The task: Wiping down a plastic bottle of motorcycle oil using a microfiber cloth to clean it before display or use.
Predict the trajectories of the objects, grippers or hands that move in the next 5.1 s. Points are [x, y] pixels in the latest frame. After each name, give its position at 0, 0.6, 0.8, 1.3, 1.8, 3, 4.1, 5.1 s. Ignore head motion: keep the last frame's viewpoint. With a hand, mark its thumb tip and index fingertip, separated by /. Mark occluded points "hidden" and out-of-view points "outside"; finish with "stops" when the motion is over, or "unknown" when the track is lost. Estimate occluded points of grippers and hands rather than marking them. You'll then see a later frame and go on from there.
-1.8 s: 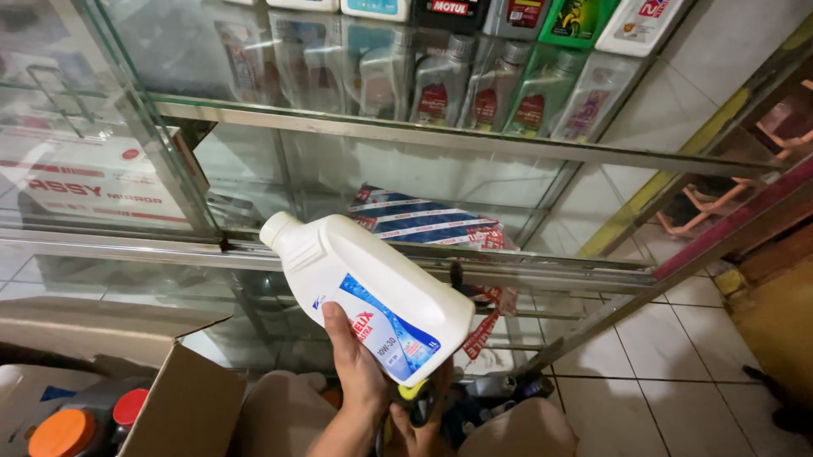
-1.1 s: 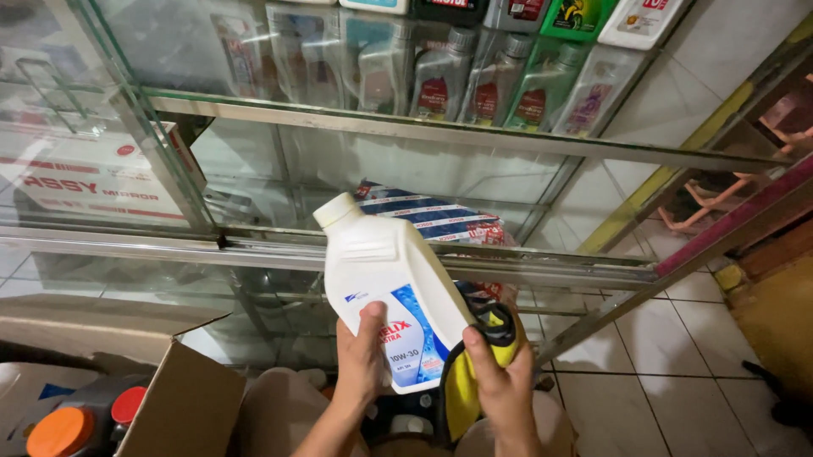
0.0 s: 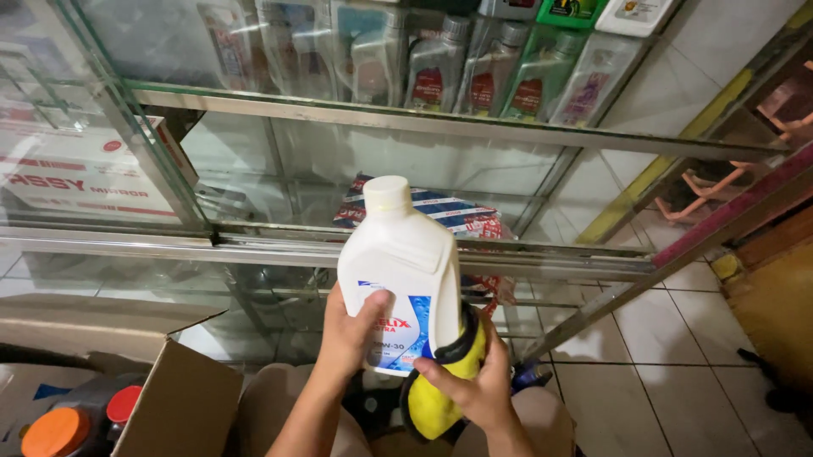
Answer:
white Shell Helix oil bottle: [399, 282] [363, 295] [375, 310] [353, 313] [358, 311] [379, 318] [378, 314] [403, 310]
yellow and grey microfiber cloth: [445, 378] [415, 368] [428, 354] [441, 373] [521, 318] [414, 356] [417, 340] [469, 344]
left hand: [381, 300]/[379, 280] [355, 341]/[366, 291] [364, 361]/[383, 313] [320, 351]/[338, 295] [321, 328]/[335, 282] [363, 355]/[387, 328] [368, 370]/[377, 300] [399, 387]/[393, 300]
right hand: [421, 366]/[450, 312] [367, 418]/[387, 367] [399, 387]/[407, 323] [441, 342]/[438, 316] [539, 329]/[545, 286] [387, 376]/[396, 337] [388, 371]/[391, 327] [447, 375]/[448, 300]

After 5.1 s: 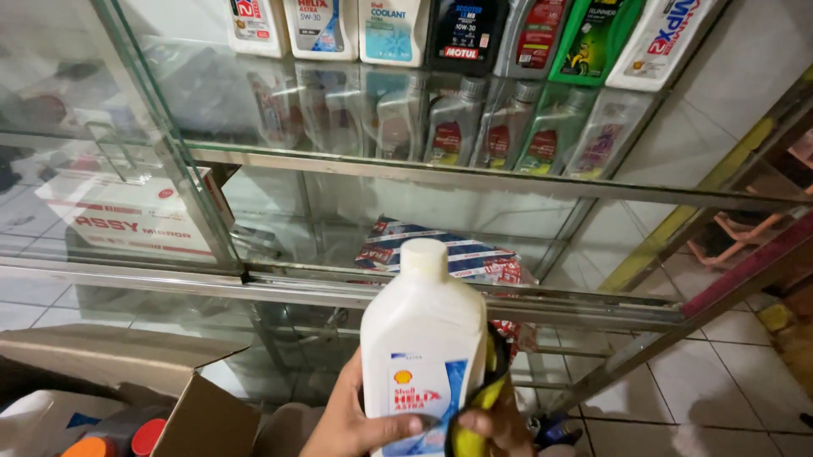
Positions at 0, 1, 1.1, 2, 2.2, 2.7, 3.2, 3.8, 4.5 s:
white Shell Helix oil bottle: [422, 355] [402, 344] [399, 340] [386, 346] [385, 347] [384, 347] [396, 353] [412, 351] [415, 363]
yellow and grey microfiber cloth: [486, 394] [439, 364] [437, 365] [436, 377] [432, 352] [415, 352] [463, 380] [455, 403] [458, 369]
left hand: [416, 434]/[413, 345] [407, 403]/[380, 331] [402, 409]/[376, 329] [388, 420]/[359, 330] [395, 423]/[369, 337] [389, 413]/[369, 329] [395, 426]/[374, 332] [399, 419]/[399, 345] [410, 426]/[400, 341]
right hand: [465, 426]/[466, 347] [408, 386]/[447, 323] [394, 409]/[411, 351] [406, 402]/[442, 343] [407, 371]/[421, 312] [384, 419]/[374, 358] [459, 360]/[449, 341] [436, 396]/[454, 358] [444, 349]/[448, 324]

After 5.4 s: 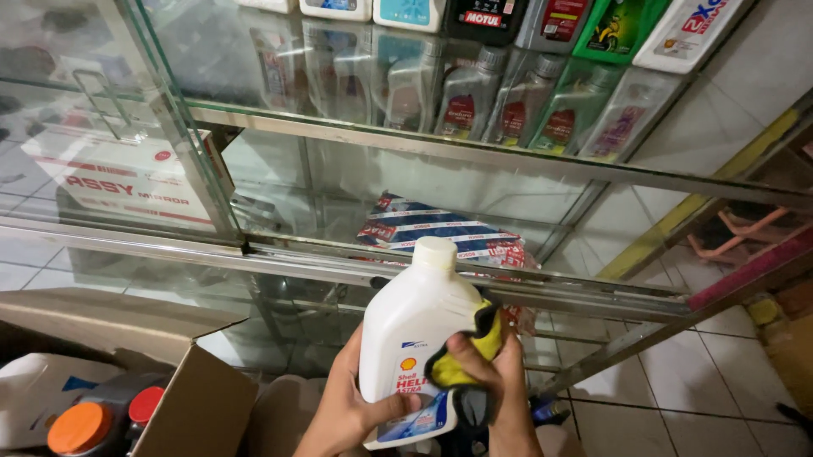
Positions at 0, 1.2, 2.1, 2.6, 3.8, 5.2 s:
white Shell Helix oil bottle: [419, 345] [427, 345] [409, 335] [412, 337] [412, 331] [406, 340]
yellow and grey microfiber cloth: [470, 362] [480, 358] [459, 385] [504, 386] [450, 359] [549, 299]
left hand: [412, 412]/[399, 319] [426, 413]/[405, 320] [395, 362]/[394, 326] [406, 360]/[402, 328] [399, 375]/[392, 320] [403, 395]/[395, 328]
right hand: [451, 342]/[453, 312] [469, 331]/[466, 316] [457, 394]/[470, 336] [510, 366]/[523, 320] [413, 359]/[415, 322] [588, 292]/[600, 253]

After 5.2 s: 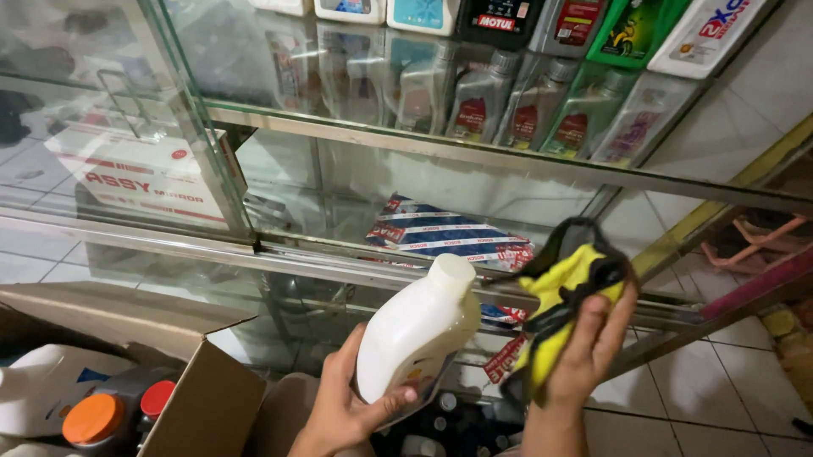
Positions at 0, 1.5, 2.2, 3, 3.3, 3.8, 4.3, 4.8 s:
white Shell Helix oil bottle: [414, 343] [415, 337] [430, 362] [400, 324] [399, 316] [385, 328] [384, 358] [394, 348]
yellow and grey microfiber cloth: [559, 305] [446, 372] [493, 373] [456, 410] [463, 396] [415, 404] [440, 370] [490, 381]
left hand: [410, 397]/[403, 330] [387, 399]/[383, 328] [421, 409]/[415, 341] [371, 351]/[382, 332] [433, 389]/[379, 308] [358, 384]/[393, 348] [358, 400]/[393, 346] [357, 370]/[376, 312]
right hand: [600, 298]/[612, 259] [395, 426]/[405, 402] [497, 339]/[483, 322] [425, 412]/[451, 354] [416, 409]/[473, 369] [364, 422]/[355, 422] [416, 363]/[421, 310] [396, 455]/[422, 420]

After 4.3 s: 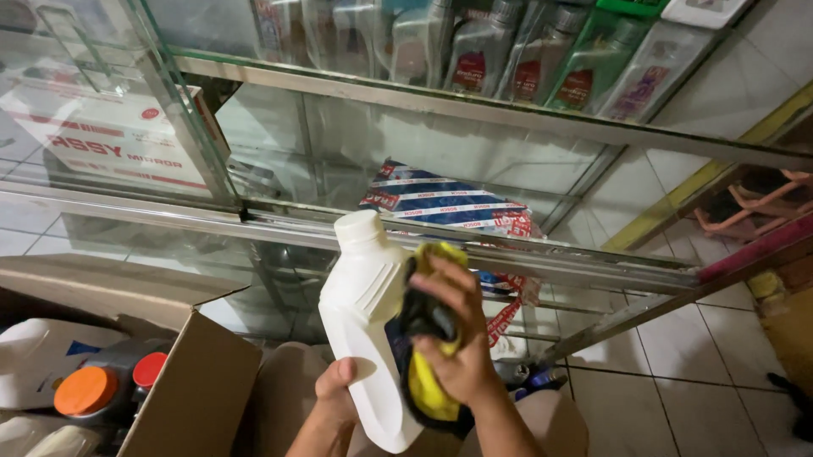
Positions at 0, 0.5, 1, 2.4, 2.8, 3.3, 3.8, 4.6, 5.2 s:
white Shell Helix oil bottle: [376, 328] [387, 318] [392, 306] [443, 289] [453, 281] [468, 328] [477, 325] [463, 324] [446, 316]
yellow and grey microfiber cloth: [434, 340] [483, 348] [494, 369] [524, 357] [498, 368] [533, 384] [517, 389] [571, 341] [487, 390]
left hand: [351, 371]/[385, 316] [348, 341]/[367, 281] [401, 354]/[419, 308] [425, 308]/[428, 284] [449, 324]/[443, 290] [441, 371]/[461, 311] [462, 363]/[457, 296] [450, 334]/[440, 295] [425, 326]/[426, 314]
right hand: [409, 333]/[414, 279] [390, 420]/[415, 387] outside/[471, 429] [519, 391]/[558, 318] [435, 412]/[451, 371] [524, 361]/[502, 337] [488, 384]/[504, 336] [599, 361]/[578, 331] [484, 384]/[513, 323]

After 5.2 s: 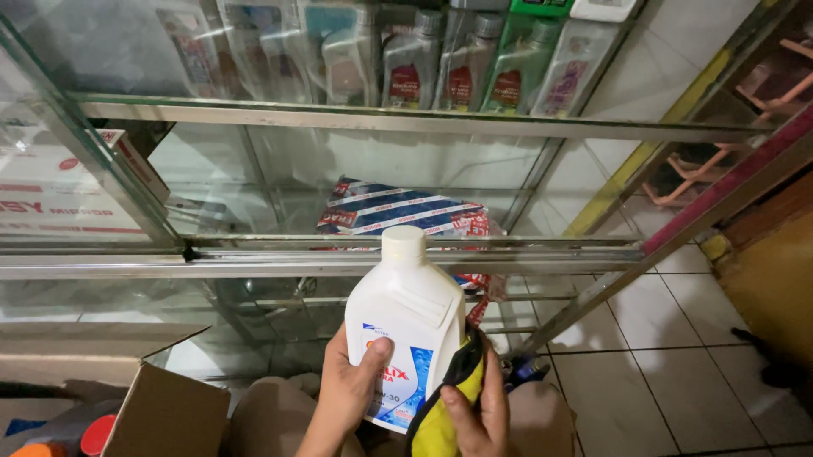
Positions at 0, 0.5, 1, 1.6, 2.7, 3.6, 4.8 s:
white Shell Helix oil bottle: [404, 330] [407, 328] [396, 324] [403, 317] [406, 302] [414, 306] [418, 332]
yellow and grey microfiber cloth: [450, 400] [442, 393] [435, 398] [428, 404] [456, 383] [449, 354] [493, 292]
left hand: [384, 344]/[385, 331] [394, 345]/[385, 314] [382, 340]/[378, 318] [388, 338]/[372, 298] [399, 328]/[383, 302] [406, 333]/[386, 308] [418, 364]/[386, 317]
right hand: [445, 394]/[467, 328] [443, 371]/[462, 322] [427, 384]/[443, 342] [422, 380]/[470, 332] [446, 359]/[468, 305] [414, 363]/[427, 319] [515, 312]/[520, 261]

